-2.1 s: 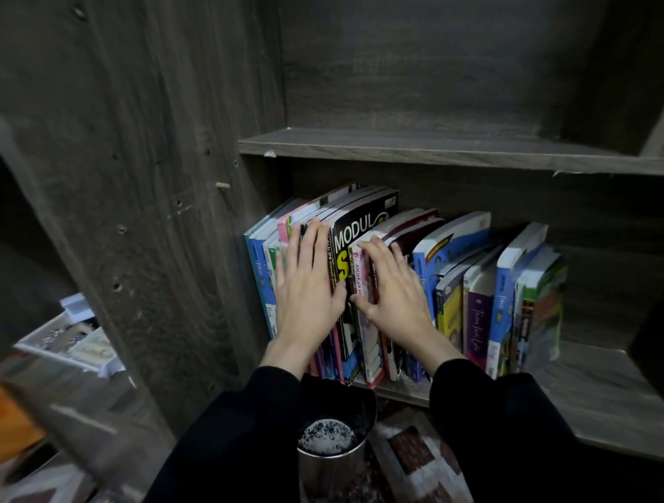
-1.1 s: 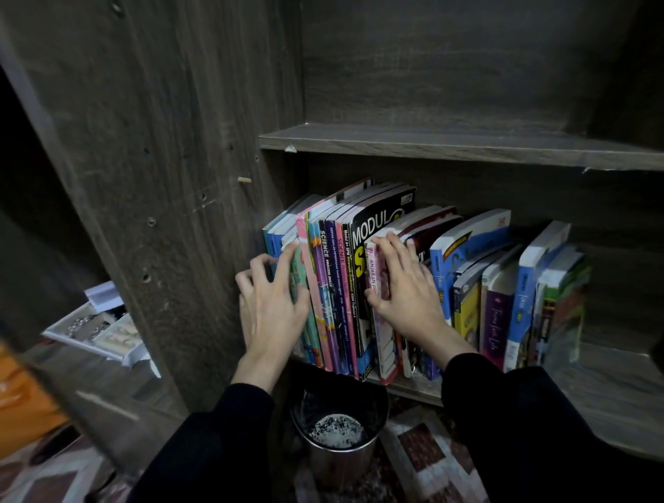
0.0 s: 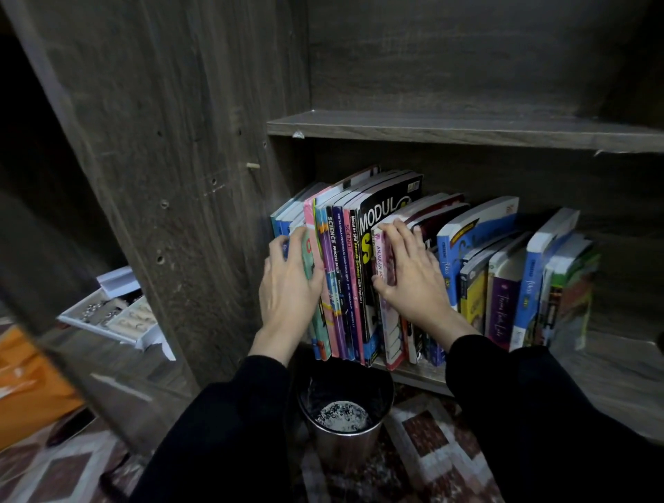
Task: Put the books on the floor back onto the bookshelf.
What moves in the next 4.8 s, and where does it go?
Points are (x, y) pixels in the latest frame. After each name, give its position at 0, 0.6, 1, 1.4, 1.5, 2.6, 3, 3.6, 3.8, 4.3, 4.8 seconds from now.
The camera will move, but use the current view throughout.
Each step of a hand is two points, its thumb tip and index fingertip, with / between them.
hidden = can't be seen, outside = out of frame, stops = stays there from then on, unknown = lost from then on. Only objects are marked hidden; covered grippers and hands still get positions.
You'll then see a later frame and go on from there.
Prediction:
pair of green OMG workbooks: (314, 301) (317, 305) (316, 319) (316, 383) (327, 407) (414, 294) (410, 272) (429, 264) (438, 274) (431, 276) (423, 275)
left hand: (321, 260)/(300, 224) (318, 275)/(296, 232) (316, 280)/(297, 237) (310, 292)/(319, 249) (327, 305)/(339, 257) (425, 216)/(436, 159) (418, 205)/(423, 152) (418, 234)/(417, 189) (424, 267)/(419, 228) (423, 323)/(399, 275) (445, 356)/(409, 300)
right hand: (372, 275)/(384, 217) (375, 275)/(384, 218) (374, 277)/(382, 219) (416, 259)/(412, 213) (415, 273)/(413, 230) (439, 304)/(445, 269) (442, 304)/(450, 274) (441, 306)/(449, 274) (439, 308)/(445, 273) (438, 303)/(442, 269) (435, 298)/(435, 259)

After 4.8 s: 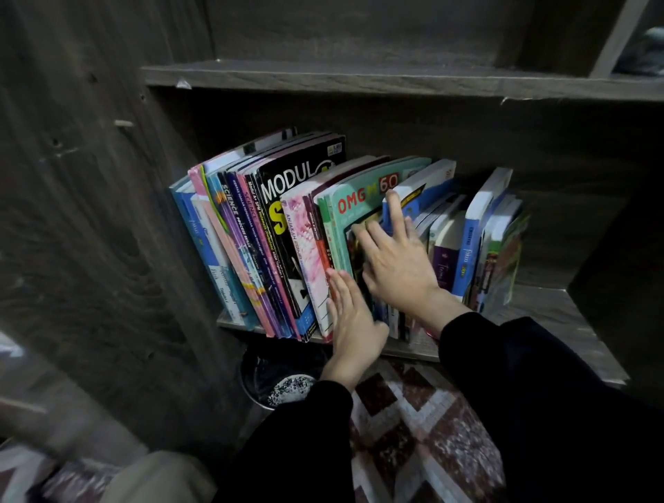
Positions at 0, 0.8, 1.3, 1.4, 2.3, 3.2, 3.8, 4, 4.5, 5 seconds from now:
pair of green OMG workbooks: (351, 244) (336, 240) (336, 240) (336, 240) (336, 240) (337, 248) (318, 242) (318, 242) (312, 275) (315, 274)
left hand: (376, 323)/(340, 270) (423, 268)/(373, 229) (433, 275)/(362, 242) (434, 286)/(365, 244) (297, 291)/(222, 260) (286, 302)/(270, 275) (268, 286)/(263, 256) (245, 264)/(242, 232) (273, 247)/(258, 182) (280, 245)/(285, 195)
right hand: (364, 267)/(362, 226) (495, 258)/(470, 274) (476, 250)/(455, 261) (474, 255)/(456, 266) (286, 353)/(330, 317) (324, 345)/(359, 311) (312, 289)/(309, 272) (270, 230)/(273, 185) (280, 230)/(279, 194) (287, 233)/(289, 195)

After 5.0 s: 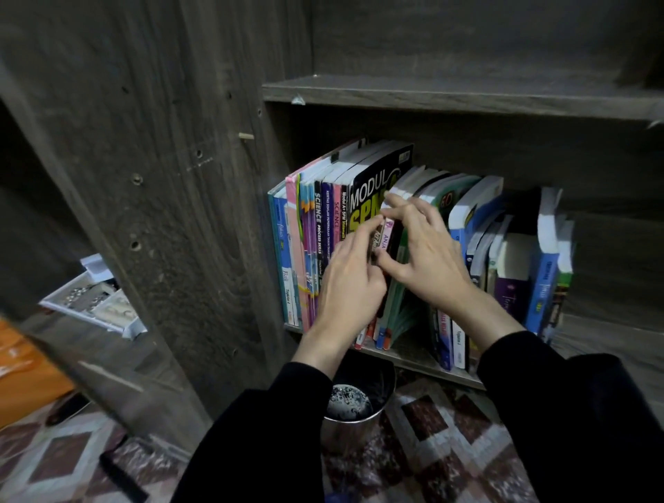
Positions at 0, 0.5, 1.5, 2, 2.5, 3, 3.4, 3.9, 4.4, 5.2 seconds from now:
pair of green OMG workbooks: (396, 290) (401, 292) (403, 297) (399, 294) (403, 297) (403, 294) (401, 297) (401, 297) (395, 298) (420, 253)
small white and yellow books: hidden hidden hidden (375, 233) (377, 229) (361, 256) (359, 259) (355, 269) (350, 279) (468, 434)
left hand: (371, 259)/(381, 210) (361, 276)/(366, 216) (367, 269)/(377, 202) (363, 275)/(366, 218) (363, 259)/(373, 211) (355, 290)/(350, 268) (357, 276)/(353, 272) (348, 287)/(346, 280) (354, 292)/(343, 242) (450, 329)/(465, 291)
right hand: (376, 247)/(381, 210) (384, 248)/(380, 216) (388, 249)/(385, 216) (388, 250)/(385, 217) (390, 253)/(391, 221) (388, 252)/(388, 218) (389, 251)/(388, 217) (387, 248)/(387, 212) (373, 242)/(372, 205) (478, 260)/(472, 223)

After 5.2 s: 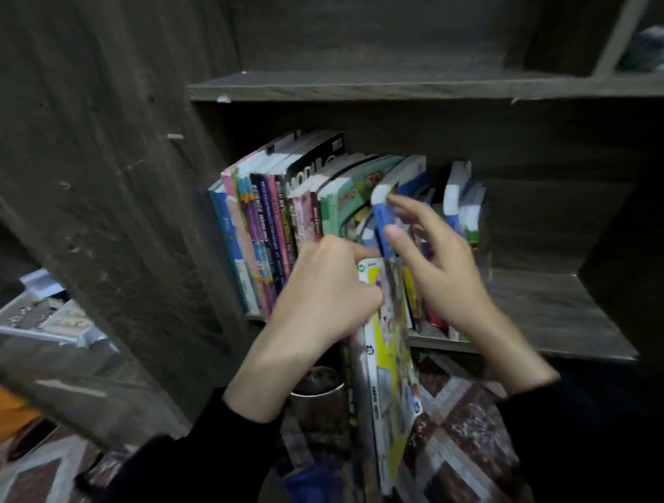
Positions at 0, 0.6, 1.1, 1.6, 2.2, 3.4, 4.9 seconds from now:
small white and yellow books: (386, 363) (564, 228) (515, 243) (473, 240) (446, 225) stops
teal and white PBD Plus Fizik book: hidden hidden hidden hidden hidden (241, 229) (240, 262)
left hand: (373, 286)/(385, 254) (528, 223)/(532, 183) (469, 291)/(488, 244) (441, 283)/(456, 237) (379, 305)/(324, 275) (245, 244)/(219, 212) (238, 245)/(214, 203)
right hand: (389, 226)/(386, 196) (503, 263)/(489, 260) (487, 265)/(482, 261) (453, 259)/(440, 262) (453, 325)/(464, 302) (277, 215)/(261, 156) (268, 211)/(251, 160)

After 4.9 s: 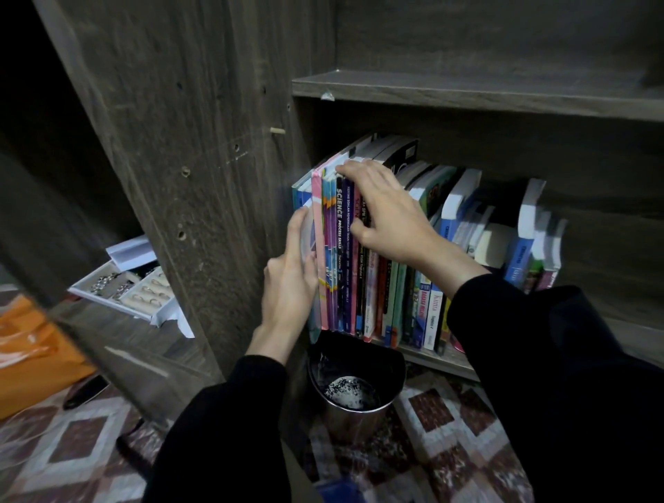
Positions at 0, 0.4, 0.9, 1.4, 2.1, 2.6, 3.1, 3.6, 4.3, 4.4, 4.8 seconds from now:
teal and white PBD Plus Fizik book: (310, 264) (308, 327) (403, 420) (370, 388) (354, 331) (344, 334) (361, 342) (366, 335) (338, 319) (329, 319) (320, 304)
left hand: (315, 248)/(299, 203) (307, 266)/(321, 199) (391, 326)/(407, 263) (359, 291)/(388, 225) (356, 200)/(394, 119) (312, 208)/(349, 119) (351, 224)/(378, 120) (362, 207)/(399, 89) (355, 189)/(352, 185) (349, 184)/(359, 170) (303, 188)/(304, 133)
right hand: (350, 217)/(341, 162) (354, 219)/(341, 165) (406, 242)/(390, 195) (410, 251)/(401, 211) (412, 247)/(407, 203) (413, 247)/(405, 205) (412, 246)/(404, 209) (415, 247)/(413, 206) (413, 248)/(414, 215) stops

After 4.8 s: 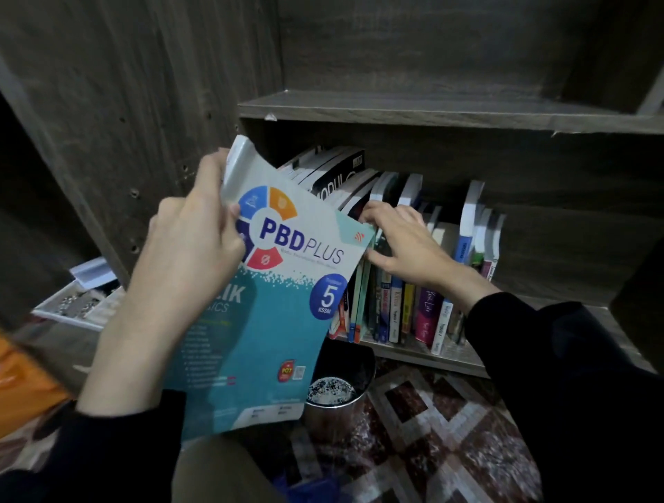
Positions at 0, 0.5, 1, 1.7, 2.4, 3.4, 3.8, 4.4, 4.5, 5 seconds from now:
teal and white PBD Plus Fizik book: (265, 301) (265, 299) (264, 307) (236, 274) (247, 261) (300, 282) (325, 272) (331, 291) (333, 291) (348, 260)
left hand: (241, 201)/(239, 154) (226, 192)/(220, 140) (277, 206)/(296, 159) (249, 180)/(267, 125) (225, 147)/(238, 82) (313, 169)/(325, 121) (304, 222)/(285, 185) (321, 282)/(281, 262) (337, 306)/(293, 281) (347, 304)/(333, 248)
right hand: (360, 245)/(359, 221) (357, 246)/(356, 215) (364, 244)/(334, 221) (341, 248)/(349, 242) (351, 241)/(347, 216) (354, 235)/(360, 221) stops

